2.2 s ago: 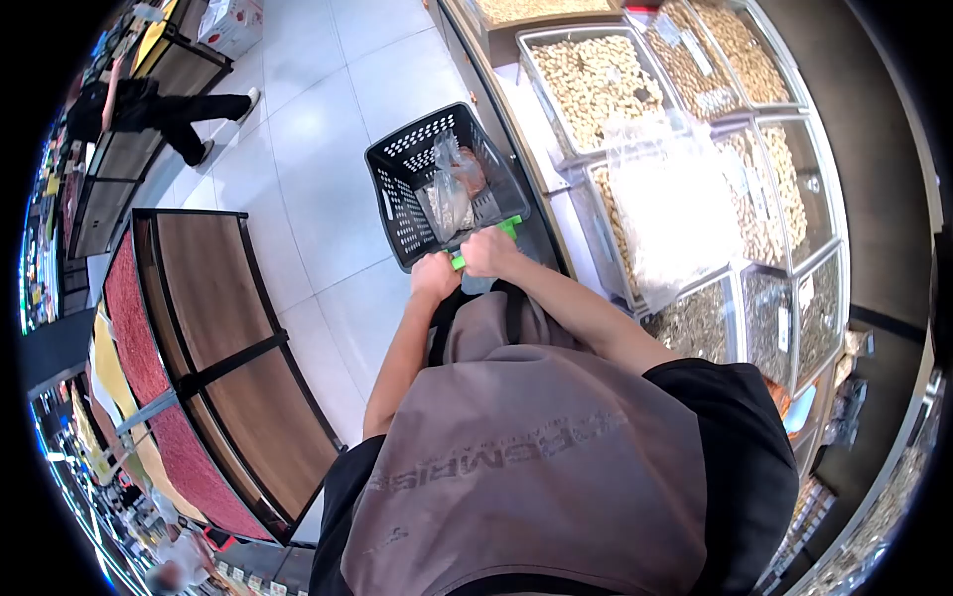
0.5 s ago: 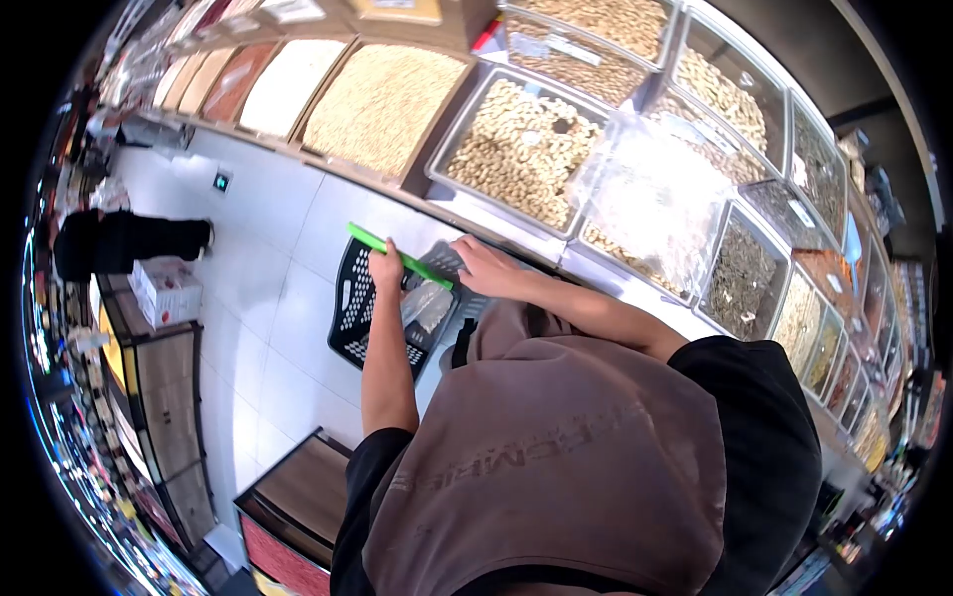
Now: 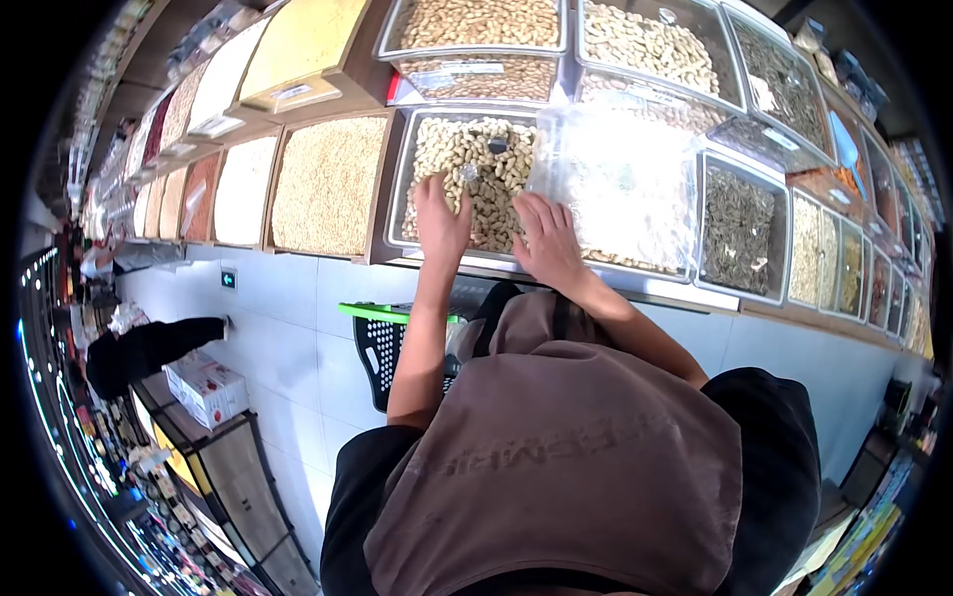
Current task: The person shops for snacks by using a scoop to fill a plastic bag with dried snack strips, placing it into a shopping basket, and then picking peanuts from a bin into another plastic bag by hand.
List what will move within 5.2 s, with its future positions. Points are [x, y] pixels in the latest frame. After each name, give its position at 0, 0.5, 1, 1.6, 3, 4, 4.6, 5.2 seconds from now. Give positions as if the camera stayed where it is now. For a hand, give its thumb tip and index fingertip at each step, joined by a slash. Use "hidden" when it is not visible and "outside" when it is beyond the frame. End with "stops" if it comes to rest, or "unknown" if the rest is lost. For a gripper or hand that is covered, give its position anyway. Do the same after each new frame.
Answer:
clear bin lid with knob: [469, 180] [478, 183] [479, 177] [526, 164] [694, 218] stops
clear plastic bag: [616, 182] [616, 185] [640, 195] [761, 260] [673, 199] [423, 184] [280, 164] [439, 162]
left hand: [463, 193]/[445, 173] [480, 171]/[468, 164] [478, 180]/[464, 170] [553, 168]/[541, 160] [698, 243]/[684, 223] [335, 238]/[340, 234] [210, 151]/[227, 119] [464, 161]/[428, 161]
right hand: [522, 235]/[520, 198] [557, 211]/[559, 184] [635, 240]/[624, 232] [772, 334]/[773, 312] [705, 267]/[702, 232] [560, 200]/[551, 209] [516, 192]/[533, 189] [495, 128]/[489, 137]

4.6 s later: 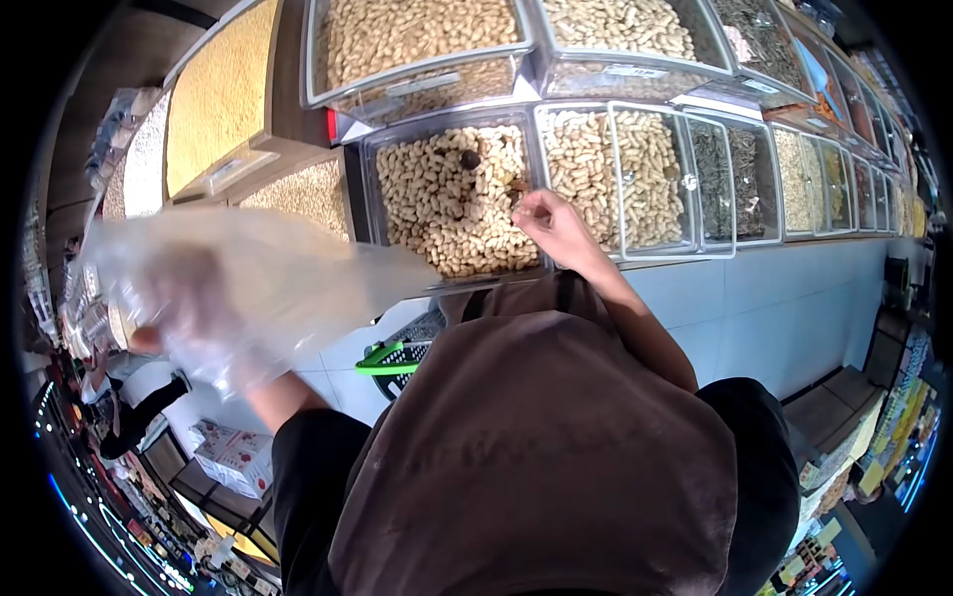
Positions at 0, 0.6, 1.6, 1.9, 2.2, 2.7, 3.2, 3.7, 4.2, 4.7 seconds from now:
clear plastic bag: [250, 291] [402, 208] [667, 262] [473, 254] [215, 402] [359, 293] [366, 269] [400, 266] [421, 263] [406, 257]
handful of peanuts: hidden hidden hidden hidden hidden hidden hidden [502, 187] [510, 185] [492, 214]
left hand: [165, 300]/[165, 260] [461, 218]/[420, 229] [546, 229]/[553, 217] [366, 234]/[369, 222] [192, 330]/[195, 321] [362, 236]/[371, 248] [366, 228]/[380, 229] [427, 217]/[434, 229] [490, 205]/[493, 220] [466, 207]/[467, 222]
right hand: [515, 218]/[528, 205] [490, 173]/[481, 179] [760, 262]/[744, 237] [720, 242]/[693, 229] [520, 247]/[531, 218] [446, 235]/[441, 178] [459, 229]/[465, 197] [485, 187]/[496, 186] [492, 185]/[500, 196] [477, 196]/[476, 205]

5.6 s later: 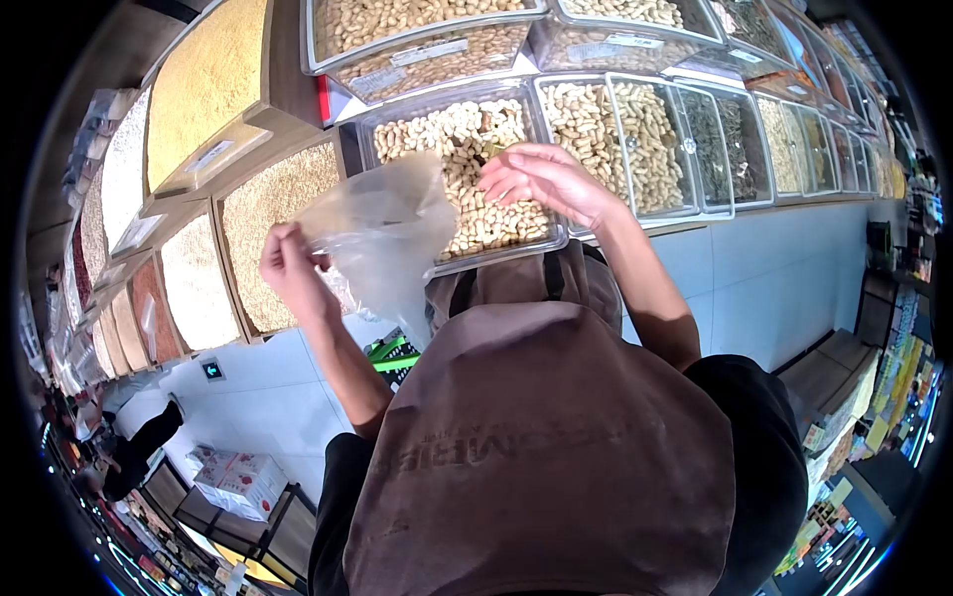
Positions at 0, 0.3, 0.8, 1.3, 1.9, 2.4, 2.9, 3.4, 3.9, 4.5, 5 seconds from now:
clear plastic bag: [380, 235] [366, 234] [403, 243] [431, 249] [433, 257] [421, 256] [469, 232] [328, 254] [327, 260] [331, 260] [418, 252]
handful of peanuts: hidden hidden hidden [501, 184] [455, 177] [445, 194] [435, 213] hidden hidden hidden hidden
handful of peanuts: hidden hidden hidden hidden hidden hidden hidden hidden hidden [474, 187] [504, 154]
left hand: [291, 222]/[306, 236] [279, 223]/[290, 243] [347, 225]/[339, 234] [402, 258]/[383, 230] [423, 233]/[410, 221] [545, 207]/[536, 204] [363, 212]/[364, 214] [174, 281]/[181, 271] [184, 310]/[187, 292] [189, 291]/[198, 267] [279, 227]/[296, 216]
right hand: [512, 157]/[486, 169] [486, 239]/[500, 195] [486, 224]/[497, 192] [485, 190]/[496, 176] [436, 195]/[435, 187] [472, 224]/[456, 204] [459, 247]/[449, 212] [514, 195]/[518, 149] [448, 223]/[410, 172] [468, 202]/[470, 182] [479, 175]/[480, 167]

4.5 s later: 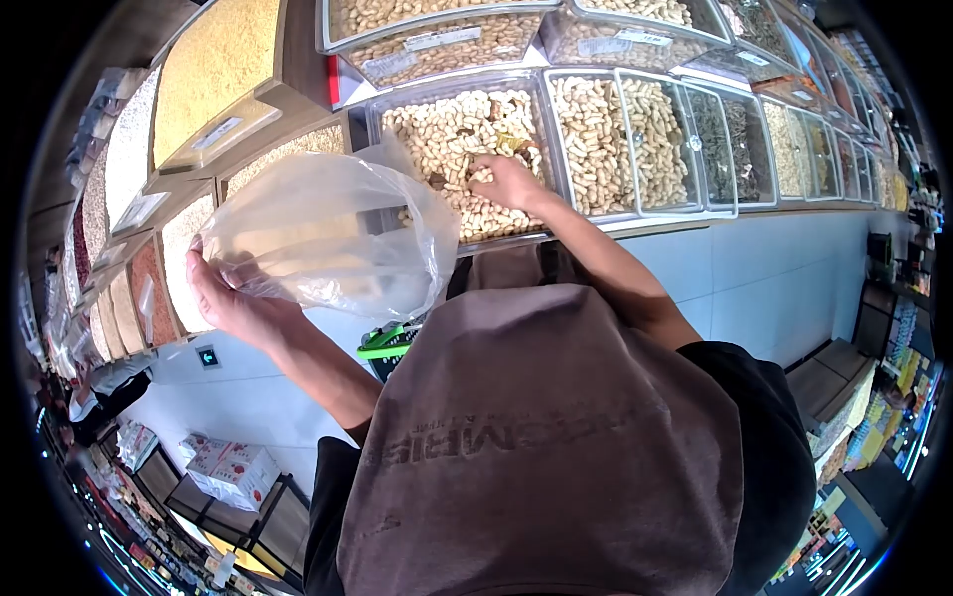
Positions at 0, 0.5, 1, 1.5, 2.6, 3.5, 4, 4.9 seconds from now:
clear plastic bag: [337, 234] [427, 224] [427, 219] [375, 211] [412, 218] [447, 220] [357, 237] [367, 219]
handful of peanuts: [481, 174] [515, 138] [461, 208] hidden hidden hidden hidden hidden
left hand: [190, 258]/[201, 235] [288, 192]/[306, 181] [348, 172]/[367, 155] [229, 227]/[240, 223] [275, 214]/[284, 231] [339, 189]/[349, 200] [217, 263]/[229, 287] [232, 237]/[239, 241]
right hand: [474, 188]/[477, 170] [489, 156]/[489, 150] [447, 228]/[434, 174] [555, 164]/[510, 125] [481, 191]/[478, 184] [430, 212]/[423, 180] [505, 163]/[506, 153] [494, 228]/[495, 192]

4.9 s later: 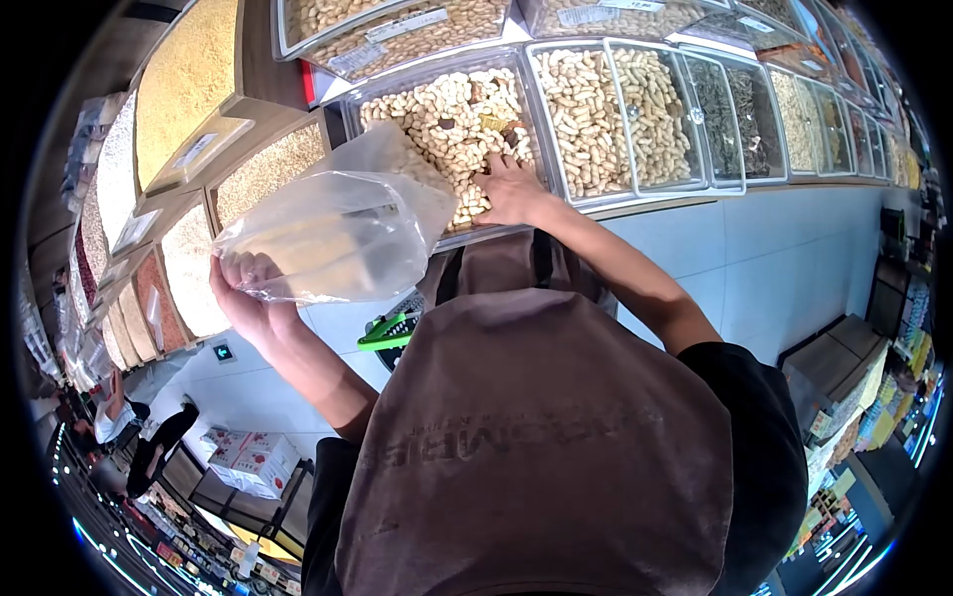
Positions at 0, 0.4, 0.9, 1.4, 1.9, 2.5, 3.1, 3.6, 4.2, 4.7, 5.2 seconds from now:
clear plastic bag: [343, 223] [350, 207] [372, 198] [408, 198] [348, 194] [350, 198] [380, 184] [359, 191] [312, 208] [307, 220] [320, 218]
handful of peanuts: hidden [476, 184] [502, 141] [399, 182] hidden hidden hidden hidden hidden hidden hidden
handful of peanuts: hidden hidden hidden hidden hidden hidden hidden hidden hidden [476, 183] [484, 122]
left hand: [212, 259]/[218, 263] [222, 228]/[231, 250] [246, 203]/[255, 220] [294, 159]/[308, 157] [199, 224]/[207, 226] [204, 245]/[205, 234] [242, 208]/[244, 186] [244, 222]/[248, 196] [175, 261]/[173, 249] [176, 283]/[174, 267] [190, 258]/[194, 231]
right hand: [482, 217]/[481, 178] [475, 194]/[484, 181] [477, 140]/[486, 163] [384, 197]/[390, 179] [491, 174]/[503, 146] [468, 210]/[487, 198] [460, 65]/[465, 93] [401, 175]/[381, 171] [474, 218]/[477, 165] [469, 197]/[480, 177] [452, 113]/[456, 116]

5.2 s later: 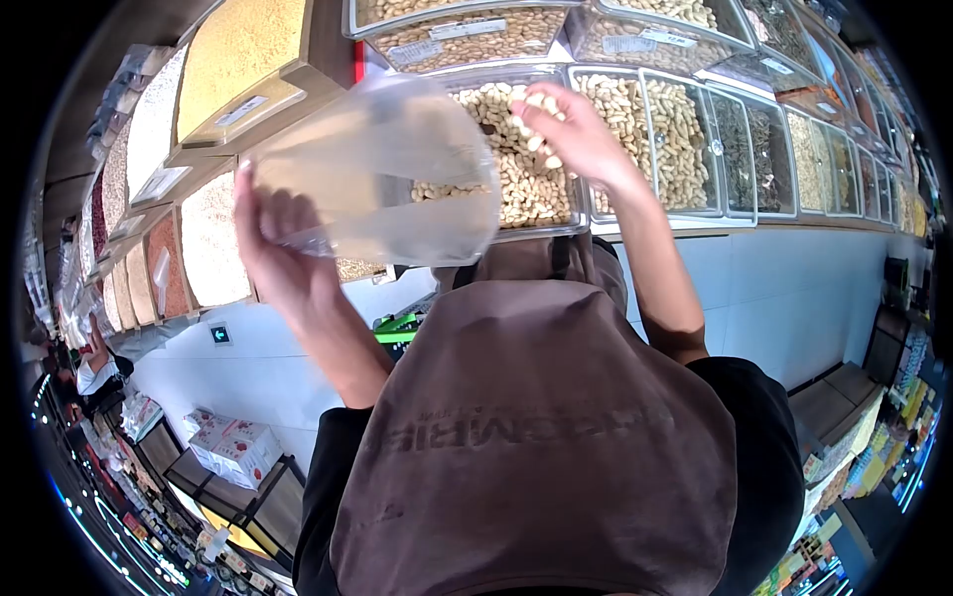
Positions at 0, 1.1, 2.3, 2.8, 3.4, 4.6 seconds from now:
clear plastic bag: [380, 176] [408, 170] [413, 199] [410, 185] [391, 173] [440, 114]
handful of peanuts: hidden hidden [546, 167] [542, 157] [548, 128] hidden
left hand: [241, 186]/[251, 162] [251, 166]/[264, 144] [267, 196]/[281, 190] [271, 171]/[282, 162] [274, 151]/[281, 146] [347, 83]/[363, 72]
right hand: [512, 108]/[511, 113] [501, 227]/[510, 180] [537, 141]/[525, 142] [544, 129]/[516, 135] [574, 80]/[502, 89] [520, 108]/[501, 114]

